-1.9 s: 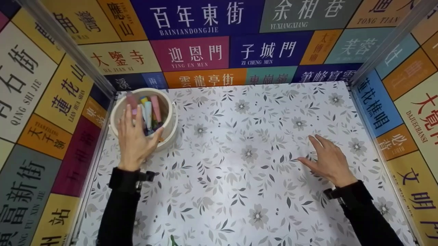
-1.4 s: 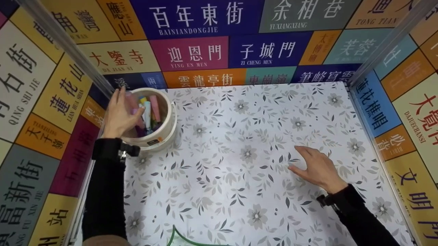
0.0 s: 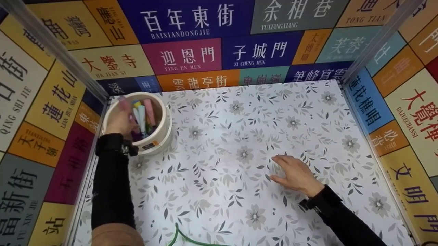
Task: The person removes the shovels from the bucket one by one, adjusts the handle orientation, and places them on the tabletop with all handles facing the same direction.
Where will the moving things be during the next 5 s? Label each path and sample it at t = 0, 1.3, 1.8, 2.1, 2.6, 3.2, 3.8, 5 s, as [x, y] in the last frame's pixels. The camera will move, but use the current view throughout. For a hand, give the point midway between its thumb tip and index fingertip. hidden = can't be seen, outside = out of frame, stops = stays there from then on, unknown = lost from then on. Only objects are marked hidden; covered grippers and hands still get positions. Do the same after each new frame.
purple shovel with pink handle: [135, 127] [128, 126] [125, 122] [121, 114] [136, 109] [186, 115] [228, 123] [247, 129]
left hand: [140, 119] [122, 116] [114, 116] [109, 116] [122, 120] [173, 126] [215, 133] [233, 135]
right hand: [275, 164] [288, 161] [297, 155] [302, 150] [305, 140] [289, 127] [254, 125] [245, 125]

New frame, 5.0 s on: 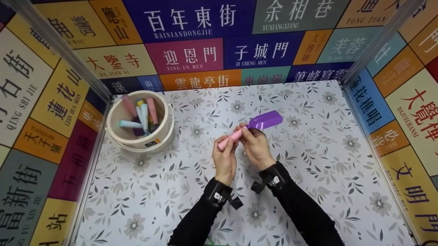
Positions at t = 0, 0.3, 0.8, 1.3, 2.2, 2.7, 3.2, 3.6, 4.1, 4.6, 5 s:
purple shovel with pink handle: [248, 127] [254, 126] [277, 131] [294, 132] [316, 131] [317, 135] stops
left hand: [235, 133] [234, 134] [218, 140] [195, 148] [179, 155] [181, 157] [183, 159] [184, 159] [187, 158] [195, 156] [202, 156]
right hand: [246, 123] [252, 121] [271, 128] [290, 134] [323, 134] [325, 140] [324, 140] [324, 141] [322, 136] [301, 132] [284, 144]

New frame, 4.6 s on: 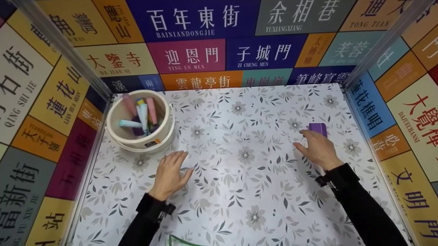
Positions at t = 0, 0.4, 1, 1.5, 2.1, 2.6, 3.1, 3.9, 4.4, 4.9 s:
left hand: [195, 157] [202, 157] [198, 149] [168, 113] [144, 106] [146, 115] [142, 125] [140, 127] [141, 124] [134, 116]
right hand: [302, 135] [285, 146] [281, 153] [282, 152] [282, 154] [282, 154] [277, 155] [278, 156] stops

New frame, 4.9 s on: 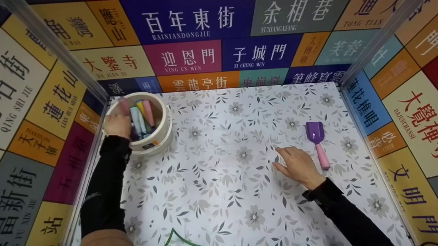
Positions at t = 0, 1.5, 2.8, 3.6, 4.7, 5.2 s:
light blue pointed shovel: [130, 131] [130, 125] [227, 136] [239, 138] [243, 147] [240, 143]
left hand: [131, 119] [117, 135] [213, 142] [226, 144] [239, 161] [240, 155]
right hand: [279, 153] [290, 151] [258, 122] [260, 123] [258, 131] [262, 126]

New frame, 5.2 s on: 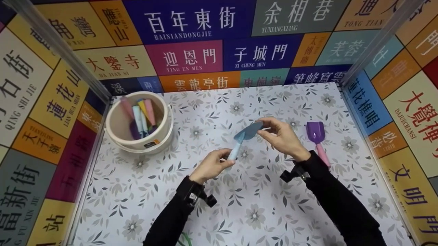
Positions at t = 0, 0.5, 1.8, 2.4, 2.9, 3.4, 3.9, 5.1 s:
light blue pointed shovel: [240, 140] [234, 135] [242, 139] [253, 136] [276, 128] [290, 127] [293, 134] [295, 143]
left hand: [241, 154] [241, 147] [248, 150] [241, 144] [216, 145] [196, 153] [186, 159] [186, 165]
right hand: [262, 124] [252, 135] [243, 140] [253, 134] [276, 127] [294, 124] [296, 133] [298, 144]

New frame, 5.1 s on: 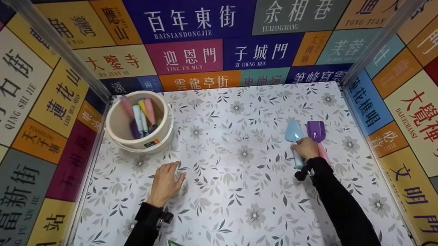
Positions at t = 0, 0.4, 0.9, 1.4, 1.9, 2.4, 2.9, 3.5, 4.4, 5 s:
left hand: [187, 164] [186, 164] [188, 162] [189, 159] [187, 154] [151, 112] [132, 92] [140, 104] [151, 116] [150, 119]
right hand: [299, 143] [301, 139] [299, 131] [283, 140] [279, 150] [280, 150] stops

